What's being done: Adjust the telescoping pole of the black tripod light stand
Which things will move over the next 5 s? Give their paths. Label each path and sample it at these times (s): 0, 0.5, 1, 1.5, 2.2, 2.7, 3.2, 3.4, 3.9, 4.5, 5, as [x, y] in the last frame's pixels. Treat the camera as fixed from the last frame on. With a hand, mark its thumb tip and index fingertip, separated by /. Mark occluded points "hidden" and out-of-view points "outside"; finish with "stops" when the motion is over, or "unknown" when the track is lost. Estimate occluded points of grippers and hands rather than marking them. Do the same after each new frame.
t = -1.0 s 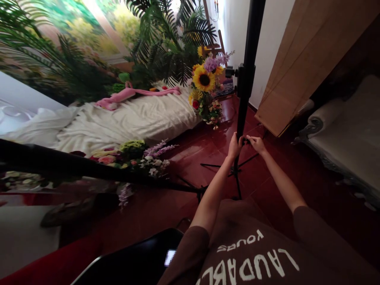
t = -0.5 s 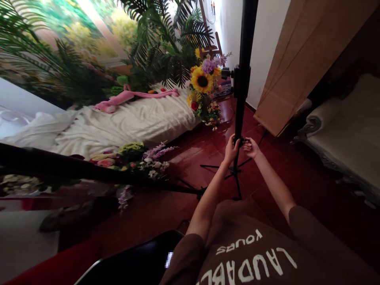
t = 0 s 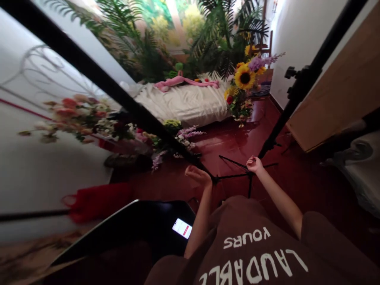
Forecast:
black tripod light stand: [156, 128] [173, 128] [172, 127] [172, 129] [173, 130] [177, 133] [177, 136] [179, 135] [180, 138] [173, 145] [173, 145]
right hand: [251, 159]/[253, 157] [197, 151]/[205, 156] [196, 159]/[201, 156] [130, 134]/[122, 95] [161, 145]/[160, 128] [185, 152]/[184, 145] [194, 154]/[202, 160] [196, 149]/[202, 158] [205, 156]/[209, 156] [268, 148]/[270, 153] [275, 142]/[279, 147]

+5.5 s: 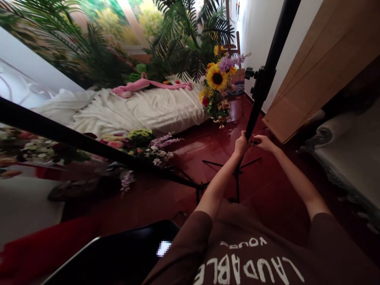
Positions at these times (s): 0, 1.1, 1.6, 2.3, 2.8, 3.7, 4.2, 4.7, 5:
black tripod light stand: [255, 112] [254, 113] [253, 120] stops
black tripod light stand: [134, 163] [134, 163] [134, 163] [134, 163] [134, 163] [133, 154] [134, 152] [136, 151] [131, 154]
left hand: [253, 136]/[247, 134] [254, 138]/[246, 131] [251, 138]/[247, 129] [253, 138]/[248, 131] [234, 145]/[234, 145] [158, 162]/[158, 166] stops
right hand: [251, 145]/[255, 144] [245, 111]/[251, 93] [242, 131]/[249, 117] [256, 137]/[255, 147] [244, 148]/[248, 153] [166, 166]/[174, 167] [173, 170]/[172, 168] [139, 173]/[151, 172] [99, 161]/[119, 164]

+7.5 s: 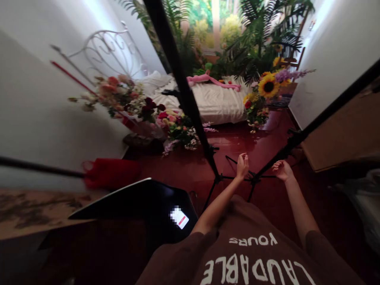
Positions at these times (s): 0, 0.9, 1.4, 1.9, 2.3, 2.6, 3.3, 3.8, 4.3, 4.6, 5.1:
left hand: [246, 156]/[246, 155] [295, 149]/[289, 142] [293, 150]/[288, 141] [289, 152]/[288, 144] [292, 150]/[290, 145] [291, 150]/[289, 145] [291, 150]/[289, 146] [291, 150]/[289, 146] [292, 150]/[290, 146] [270, 162]/[269, 160] [195, 151]/[200, 153]
right hand: [277, 161]/[282, 164] [291, 156]/[296, 161] [295, 155]/[294, 150] [285, 138]/[286, 144] [311, 103]/[308, 112] [312, 114]/[311, 117] [292, 160]/[296, 153] [295, 153]/[292, 159] [293, 154]/[296, 160] [277, 163]/[276, 166] [240, 159]/[238, 161]

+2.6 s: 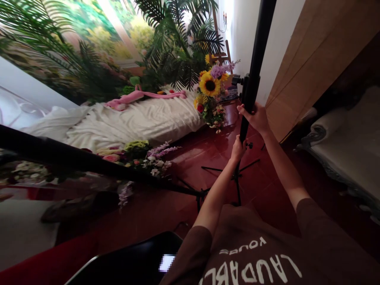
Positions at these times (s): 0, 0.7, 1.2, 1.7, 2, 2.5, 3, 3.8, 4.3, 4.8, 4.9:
black tripod light stand: [246, 116] [246, 119] [246, 118] [246, 119] [247, 124] stops
black tripod light stand: [125, 173] [125, 173] [125, 173] [125, 173] [125, 173] [125, 173] [114, 163] [120, 163] [105, 171] [125, 161] [124, 164]
left hand: [246, 140]/[243, 136] [245, 140]/[243, 137] [245, 141]/[243, 137] [246, 140]/[244, 137] [233, 159]/[233, 157] [141, 193]/[152, 189] [145, 179]/[154, 175] [148, 176]/[154, 176] [148, 176]/[153, 176] [155, 172]/[147, 173] [153, 172]/[149, 172]
right hand: [238, 107]/[241, 108] [249, 150]/[250, 142] [249, 142]/[249, 148] [249, 143]/[252, 148] [239, 158]/[239, 161] [203, 172]/[201, 175] [164, 173]/[172, 176] [122, 160]/[110, 146] [64, 173]/[27, 138] unknown

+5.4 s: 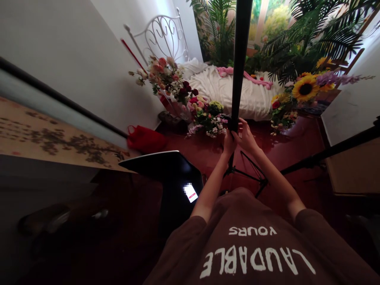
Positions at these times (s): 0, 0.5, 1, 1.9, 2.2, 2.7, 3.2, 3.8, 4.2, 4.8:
black tripod light stand: [340, 147] [340, 147] [340, 147] [340, 147] [340, 147] [348, 140] [345, 139] [351, 140] [347, 140] [342, 143]
left hand: [237, 132]/[235, 130] [238, 133]/[234, 130] [238, 133]/[234, 131] [246, 157]/[241, 151] [297, 163]/[295, 157] [316, 160]/[316, 156] [316, 160]/[315, 156] [319, 161]/[316, 155] [320, 160]/[317, 153] [315, 162]/[315, 152]
right hand: [232, 132]/[234, 120] [242, 142]/[243, 142] [242, 134]/[243, 144] [285, 166]/[288, 166] [322, 165]/[318, 168] [323, 163]/[316, 168] [321, 171]/[316, 167] [366, 118]/outside [338, 134]/[366, 119] [316, 157]/[329, 142]

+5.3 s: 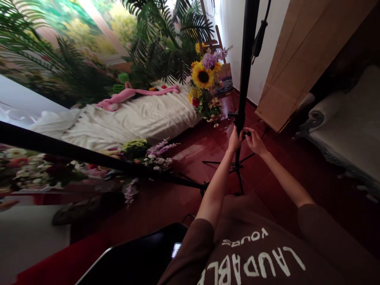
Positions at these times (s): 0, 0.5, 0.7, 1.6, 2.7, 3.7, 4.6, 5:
black tripod light stand: [125, 167] [125, 167] [125, 167] [125, 167] [117, 161] [122, 162] [104, 167] [113, 160]
left hand: [243, 131]/[240, 125] [244, 131]/[240, 125] [243, 130]/[240, 125] [193, 177]/[184, 180] [157, 169]/[156, 169] [158, 168]/[156, 164] [156, 171]/[157, 169] [155, 171]/[157, 169]
right hand: [246, 137]/[245, 129] [247, 135]/[249, 127] [246, 134]/[251, 125] [236, 153]/[237, 152] [162, 169]/[170, 172] [134, 184]/[138, 178] [81, 175]/[98, 161] [167, 178]/[165, 169]

